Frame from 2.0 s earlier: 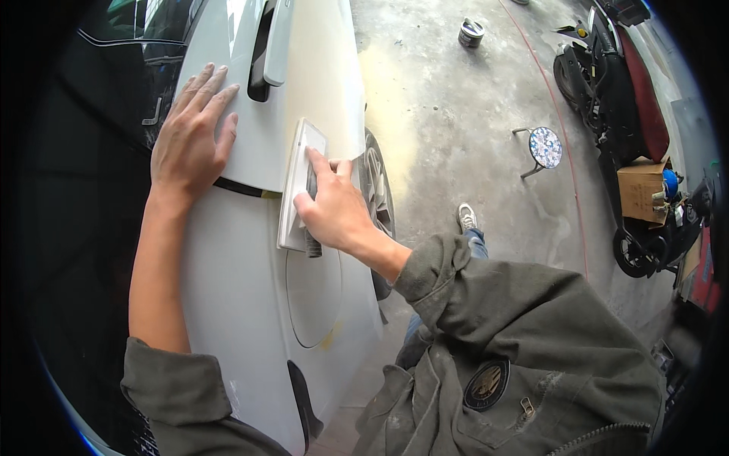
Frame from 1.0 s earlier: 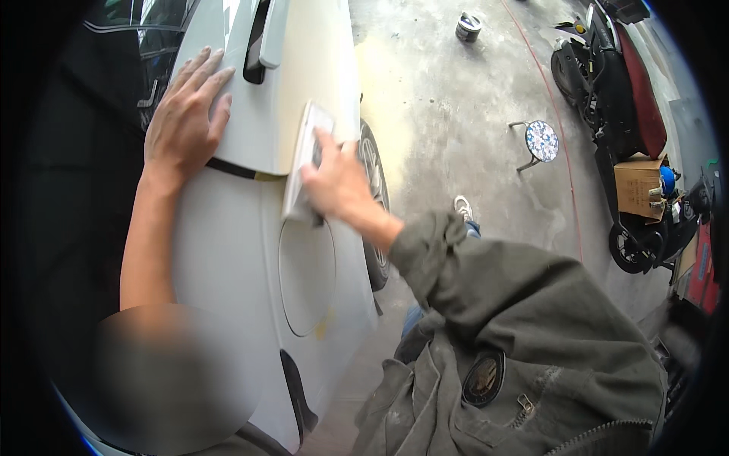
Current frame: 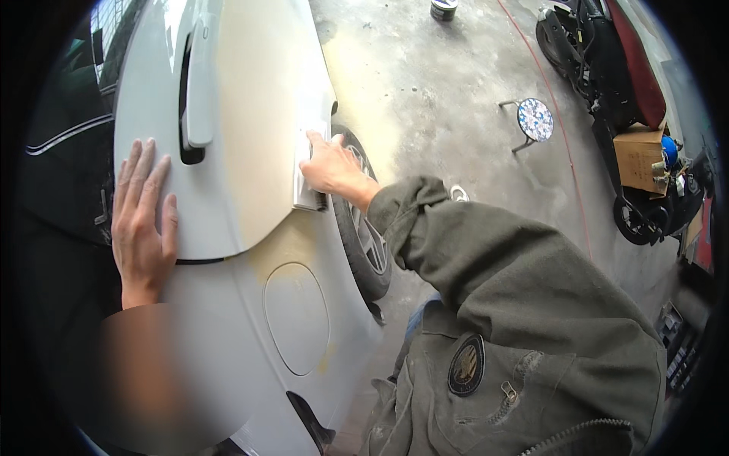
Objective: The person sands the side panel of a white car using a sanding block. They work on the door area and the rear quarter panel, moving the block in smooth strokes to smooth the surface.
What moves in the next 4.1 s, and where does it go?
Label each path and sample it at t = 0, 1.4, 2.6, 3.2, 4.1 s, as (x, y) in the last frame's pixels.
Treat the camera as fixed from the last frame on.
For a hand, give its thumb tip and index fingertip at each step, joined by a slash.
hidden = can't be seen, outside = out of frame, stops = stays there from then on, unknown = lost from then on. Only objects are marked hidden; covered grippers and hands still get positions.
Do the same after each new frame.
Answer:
white sanding block with black handle: (312, 160) (284, 165) (290, 165) (333, 116) (443, 182)
left hand: (157, 196)/(161, 153) (154, 236)/(151, 188) (151, 241)/(149, 191) (152, 222)/(155, 173) (322, 184)/(301, 145)
right hand: (305, 168)/(313, 135) (287, 165)/(291, 130) (290, 171)/(295, 134) (330, 114)/(339, 96) (448, 180)/(446, 160)

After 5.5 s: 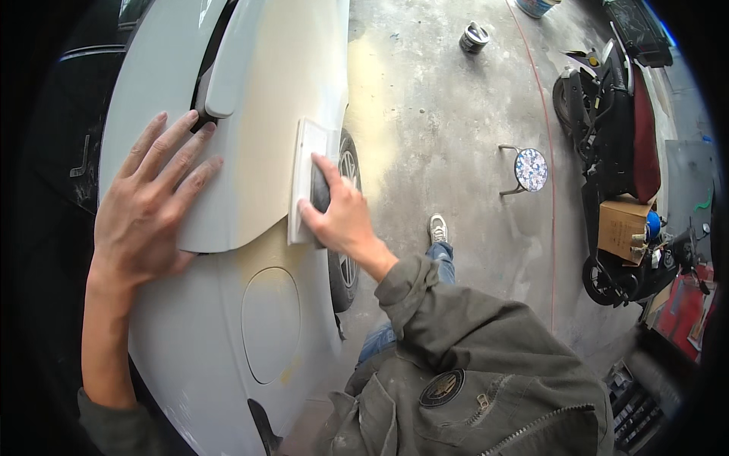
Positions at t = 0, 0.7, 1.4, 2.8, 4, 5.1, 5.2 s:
white sanding block with black handle: (312, 182) (323, 181) (328, 177) (316, 110) (340, 95) (280, 49) (269, 108)
left hand: (187, 223)/(211, 166) (194, 225)/(216, 162) (189, 214)/(218, 156) (178, 258)/(177, 210) (172, 256)/(178, 207) (178, 254)/(195, 217) (177, 257)/(194, 222)
right hand: (306, 202)/(323, 155) (321, 191)/(338, 149) (320, 180)/(341, 137) (309, 118)/(330, 90) (335, 95)/(352, 86) (271, 68)/(295, 29) (258, 155)/(274, 84)

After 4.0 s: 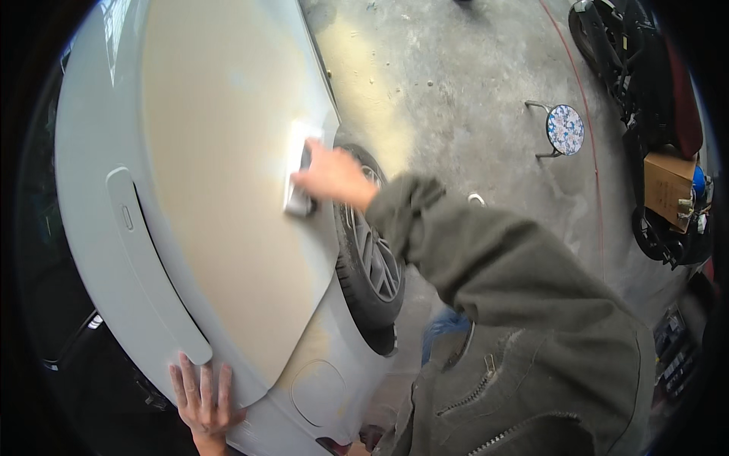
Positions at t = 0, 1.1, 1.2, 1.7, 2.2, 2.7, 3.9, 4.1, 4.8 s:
white sanding block with black handle: (302, 169) (208, 187) (232, 277) (228, 288) (211, 228) (226, 227) (271, 60) (234, 169) (206, 50)
left hand: (232, 395)/(217, 365) (235, 396)/(233, 371) (236, 397)/(234, 373) (237, 398)/(233, 371) (248, 407)/(232, 380) (234, 400)/(235, 387) (236, 402)/(238, 382) (242, 412)/(240, 393) (260, 416)/(255, 399)
right hand: (295, 179)/(312, 144) (212, 218)/(208, 149) (249, 319)/(222, 255) (244, 325)/(214, 263) (229, 267)/(204, 201) (240, 268)/(220, 202) (266, 62)/(282, 38) (240, 198)/(241, 141) (201, 62)/(214, 23)

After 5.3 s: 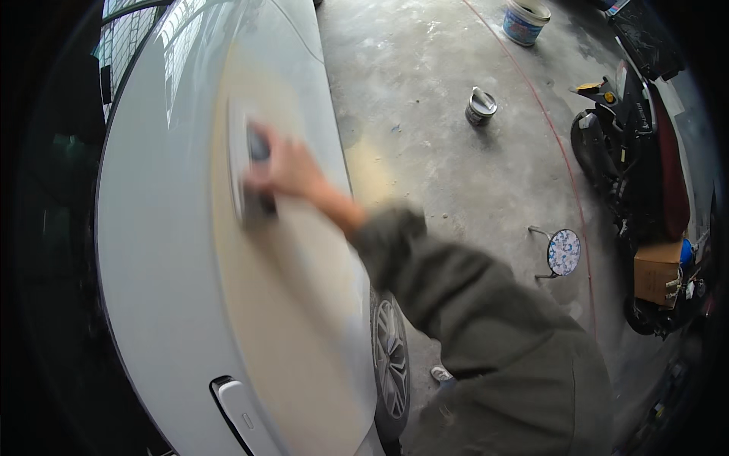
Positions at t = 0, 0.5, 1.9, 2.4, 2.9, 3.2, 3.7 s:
white sanding block with black handle: (251, 162) (286, 186) (469, 324) (497, 318) (500, 322) (472, 318) (483, 324)
left hand: outside outside (295, 180)/(285, 143) (309, 276)/(288, 235) (290, 283)/(267, 240) (274, 171)/(259, 131) (279, 212)/(260, 167)
right hand: (247, 176)/(255, 126) (282, 194)/(291, 151) (474, 331)/(474, 310) (504, 325)/(500, 301) (508, 328)/(502, 306) (478, 325)/(477, 302) (492, 332)/(488, 308)

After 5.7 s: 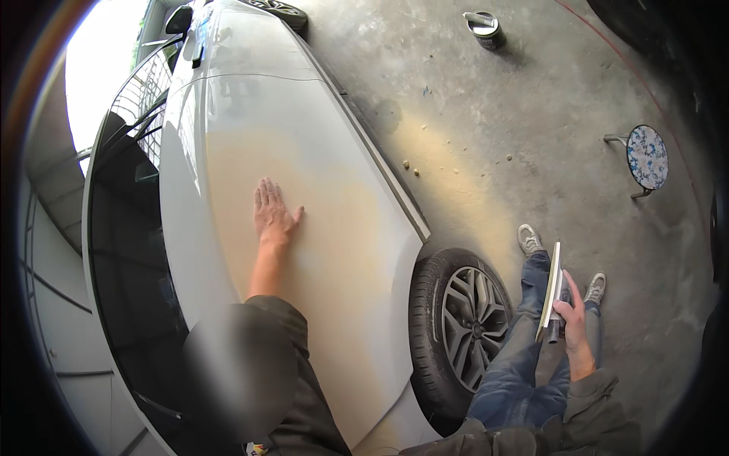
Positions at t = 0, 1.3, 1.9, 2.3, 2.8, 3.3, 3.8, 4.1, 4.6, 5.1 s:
white sanding block with black handle: (552, 293) (614, 400) outside outside outside (600, 442) (595, 412) (599, 374) (549, 370) (545, 363)
left hand: (300, 206)/(273, 182) (379, 365)/(340, 348) (487, 444)/(469, 426) (521, 421)/(520, 412) (519, 437)/(522, 437) (503, 432)/(502, 423) (416, 444)/(390, 440) (392, 404)/(357, 397) (428, 421)/(408, 406) (432, 436)/(413, 430)
right hand: (558, 303)/(562, 271) (615, 416)/(629, 372) outside/(595, 451) outside/(562, 454) outside (609, 440)/(601, 443) (609, 405)/(595, 416) (613, 369)/(598, 382) (565, 364)/(554, 375) (562, 357)/(548, 370)

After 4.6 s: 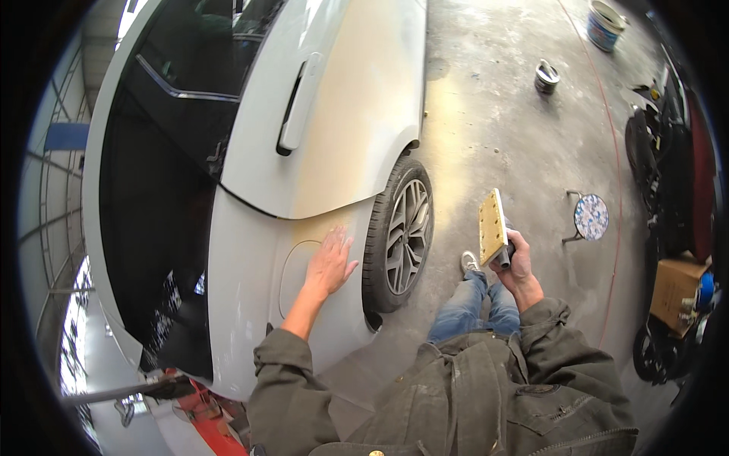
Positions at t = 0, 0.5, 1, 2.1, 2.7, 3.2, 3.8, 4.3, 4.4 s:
white sanding block with black handle: (493, 229) (491, 222) (519, 211) (597, 224) (616, 238) (599, 234) (455, 262) (368, 227) (361, 225)
white car door with filler patch: (325, 108) (325, 108) (335, 93) (422, 50) (516, 16) (490, 27) (533, 48) stops
left hand: (356, 263)/(347, 236) (348, 285)/(335, 268) (289, 208)/(286, 215) (523, 180)/(516, 195) (657, 133)/(645, 140) (635, 149)/(619, 152) (312, 314)/(310, 306) (250, 322)/(229, 302) (250, 324)/(228, 304)
right hand: (506, 229)/(495, 236) (505, 223)/(492, 230) (534, 218)/(519, 218) (608, 230)/(597, 221) (626, 248)/(617, 238) (610, 234)/(599, 226) (458, 266)/(451, 242) (385, 239)/(369, 227) (377, 237)/(361, 227)

